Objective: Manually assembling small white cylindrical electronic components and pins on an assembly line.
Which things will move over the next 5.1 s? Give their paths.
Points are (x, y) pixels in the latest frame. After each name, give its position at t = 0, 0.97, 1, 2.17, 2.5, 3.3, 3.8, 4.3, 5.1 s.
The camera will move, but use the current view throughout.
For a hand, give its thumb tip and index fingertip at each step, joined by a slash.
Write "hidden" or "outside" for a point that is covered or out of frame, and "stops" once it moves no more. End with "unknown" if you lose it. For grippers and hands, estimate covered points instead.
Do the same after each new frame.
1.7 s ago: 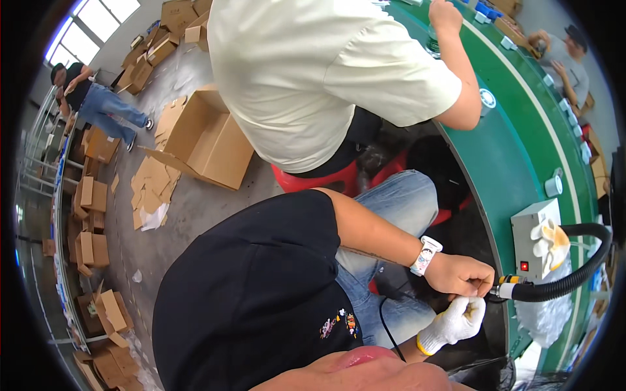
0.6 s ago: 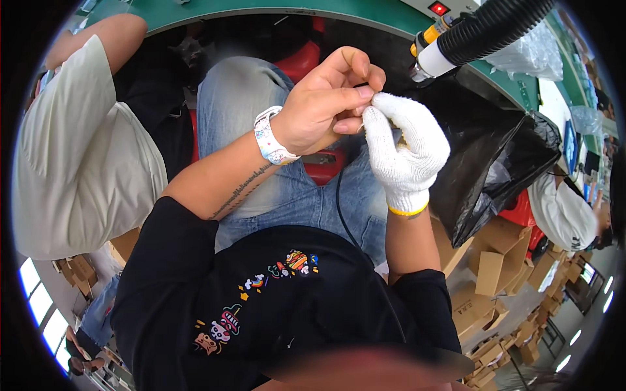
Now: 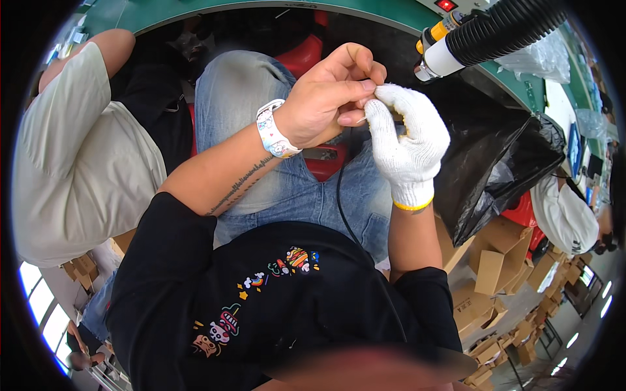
clear plastic cover: hidden hidden hidden (401, 101) (378, 104) (363, 72) (357, 88) (363, 88) (356, 92)
thin translucent plastic wrapper: hidden hidden hidden (406, 101) (380, 103) (363, 71) (362, 87) (368, 92) (345, 105)
left hand: (369, 87)/(367, 68) (407, 81)/(415, 81) (408, 81)/(415, 81) (390, 102)/(392, 70) (384, 103)/(392, 78) (331, 54)/(354, 65) (333, 62)/(345, 59) (339, 68)/(350, 82) (356, 99)/(352, 83)
right hand: (375, 103)/(380, 90) (521, 56)/(537, 54) (519, 52)/(534, 50) (374, 109)/(388, 86) (367, 118)/(387, 87) (351, 88)/(368, 58) (372, 107)/(379, 92) (389, 119)/(390, 118) (335, 141)/(339, 135)

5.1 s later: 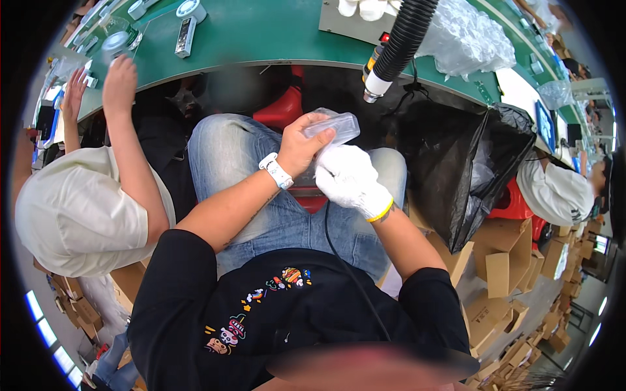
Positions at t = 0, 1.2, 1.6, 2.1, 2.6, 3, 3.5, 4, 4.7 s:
light blue handheld fan: (188, 25) (188, 25) (188, 25) (197, 14) (347, 100) (353, 131) (327, 114) (327, 130) (335, 185)
clear plastic cover: (333, 128) (358, 117) (370, 135) (364, 110) (369, 160) (374, 151) (338, 145) (347, 134) (347, 197)
thin translucent plastic wrapper: (325, 140) (470, 140) hidden hidden hidden hidden hidden hidden hidden
left hand: (333, 133)/(329, 122) (348, 107)/(347, 95) (353, 176)/(356, 167) (205, 29)/(190, 23) (365, 116)/(360, 99) (350, 116)/(339, 89) (321, 97)/(315, 78) (316, 116)/(318, 96) (318, 198)/(319, 160)
right hand: (321, 170)/(324, 165) (466, 149)/(478, 148) (363, 146)/(368, 122) (358, 134)/(364, 99) (354, 168)/(373, 136) (352, 154)/(378, 126) (399, 134)/(357, 119) (347, 165)/(365, 118) (352, 203)/(352, 184)

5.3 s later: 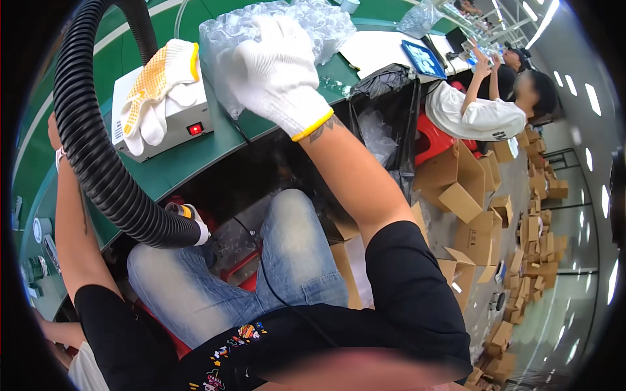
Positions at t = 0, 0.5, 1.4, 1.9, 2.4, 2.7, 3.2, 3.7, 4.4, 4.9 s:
light blue handheld fan: (122, 238) (56, 140) (56, 140) (56, 140) (56, 140) (56, 140) (56, 140) (56, 140) (56, 140) hidden
light blue handheld fan: (46, 242) (46, 242) (46, 242) (46, 242) (46, 242) (46, 242) (46, 242) (101, 234) (205, 233) (200, 232)
clear plastic cover: (240, 73) (232, 80) (211, 240) (216, 239) (221, 222) (202, 217) (204, 228) (208, 235) (221, 248) hidden
thin translucent plastic wrapper: (233, 80) (228, 80) (213, 242) (218, 239) (366, 136) hidden hidden hidden hidden hidden
left hand: (75, 110)/(59, 117) (79, 181)/(73, 172) (198, 228)/(195, 203) (233, 250)/(214, 223) (201, 218)/(201, 201) (188, 235)/(198, 226) (48, 242)/(35, 261) (107, 235)/(99, 224) (193, 245)/(167, 216) (191, 236)/(168, 213)
right hand: (234, 74)/(237, 56) (243, 65)/(252, 59) (208, 244)/(202, 223) (215, 242)/(210, 218) (342, 167)/(330, 162) (225, 244)/(222, 216) (211, 245)/(200, 220) (219, 257)/(208, 220) (226, 261)/(224, 223) (260, 199)/(231, 197)

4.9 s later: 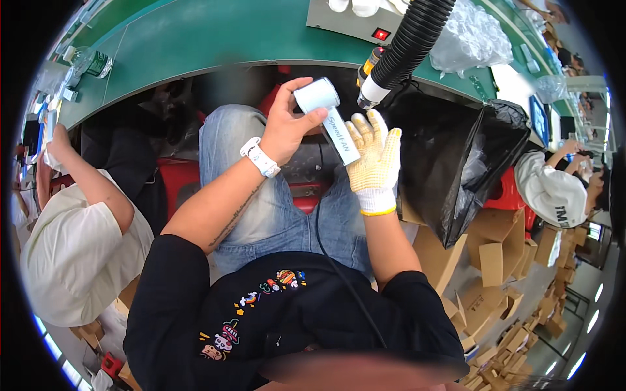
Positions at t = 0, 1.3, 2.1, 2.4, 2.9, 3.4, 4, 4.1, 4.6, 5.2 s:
light blue handheld fan: (329, 117) (319, 140) (319, 148) (329, 172) (334, 251) (294, 123) outside outside outside outside
clear plastic cover: hidden (335, 140) (327, 165) hidden hidden hidden hidden hidden hidden hidden
clear plastic cover: hidden hidden hidden hidden hidden hidden hidden hidden (376, 104) (343, 118)
thin translucent plastic wrapper: hidden hidden hidden hidden hidden hidden hidden hidden (373, 104) (348, 125)
left hand: (326, 111)/(311, 83) (297, 112)/(308, 91) (311, 129)/(308, 117) (319, 166)/(318, 137) (329, 251)/(337, 241) (247, 132)/(248, 115) outside outside (324, 94)/(336, 87) (356, 117)/(357, 111)
right hand: (399, 129)/(371, 112) (335, 172)/(353, 130) (355, 147)/(324, 156) (356, 169)/(331, 173) (336, 242)/(336, 231) (379, 167)/(388, 142) (454, 61)/(469, 50) (455, 62)/(468, 54) (375, 116)/(396, 98) (351, 137)/(359, 113)

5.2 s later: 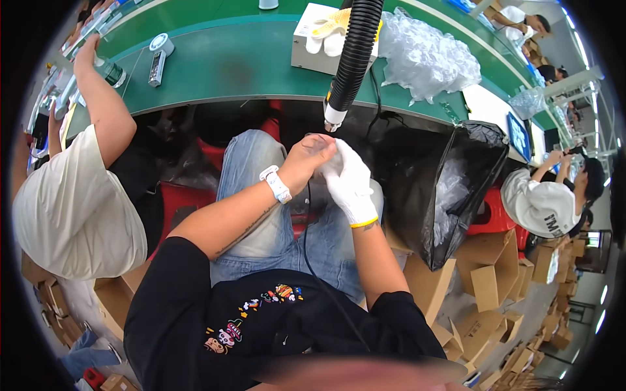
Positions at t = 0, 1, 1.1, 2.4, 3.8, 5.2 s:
light blue handheld fan: (159, 57) (159, 57) (159, 57) (159, 57) (159, 57) (312, 111)
clear plastic cover: (321, 147) (327, 142) (327, 142) (296, 136) (313, 150) (334, 165)
left hand: (331, 144)/(333, 140) (339, 157)/(328, 146) (339, 158)/(328, 145) (304, 121)/(299, 121) (312, 139)/(312, 130) (329, 125)/(317, 110)
right hand: (328, 163)/(335, 142) (313, 143)/(317, 134) (314, 143)/(318, 134) (367, 171)/(368, 175) (315, 176)/(323, 160) (321, 178)/(332, 149)

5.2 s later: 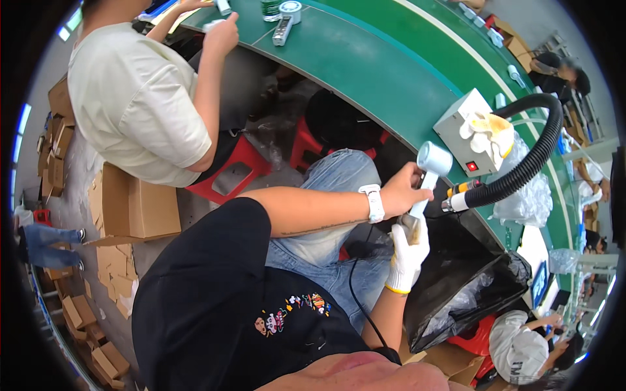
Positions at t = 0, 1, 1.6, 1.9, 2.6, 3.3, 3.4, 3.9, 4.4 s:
light blue handheld fan: (428, 176) (412, 191) (406, 193) (386, 221) (411, 203) (422, 30) (442, 50) (442, 50) hidden
clear plastic cover: (408, 225) (391, 217) (408, 205) (383, 238) (404, 219) hidden hidden hidden hidden
clear plastic cover: hidden hidden hidden hidden hidden (518, 223) (511, 235) (411, 196) (415, 190)
thin translucent plastic wrapper: hidden hidden hidden hidden hidden (518, 222) (509, 234) (410, 198) (417, 251)
left hand: (428, 193)/(425, 174) (410, 193)/(407, 152) (402, 163)/(403, 156) (371, 229)/(391, 204) (382, 203)/(393, 166) (416, 34)/(396, 9) (430, 52)/(416, 29) (409, 176)/(418, 179) (418, 181)/(418, 179)
right hand: (392, 228)/(414, 211) (440, 235)/(420, 212) (395, 228)/(423, 213) (375, 251)/(393, 222) (422, 239)/(436, 220) (512, 226)/(516, 230) (516, 243)/(519, 246) (397, 196)/(413, 186) (405, 241)/(400, 233)

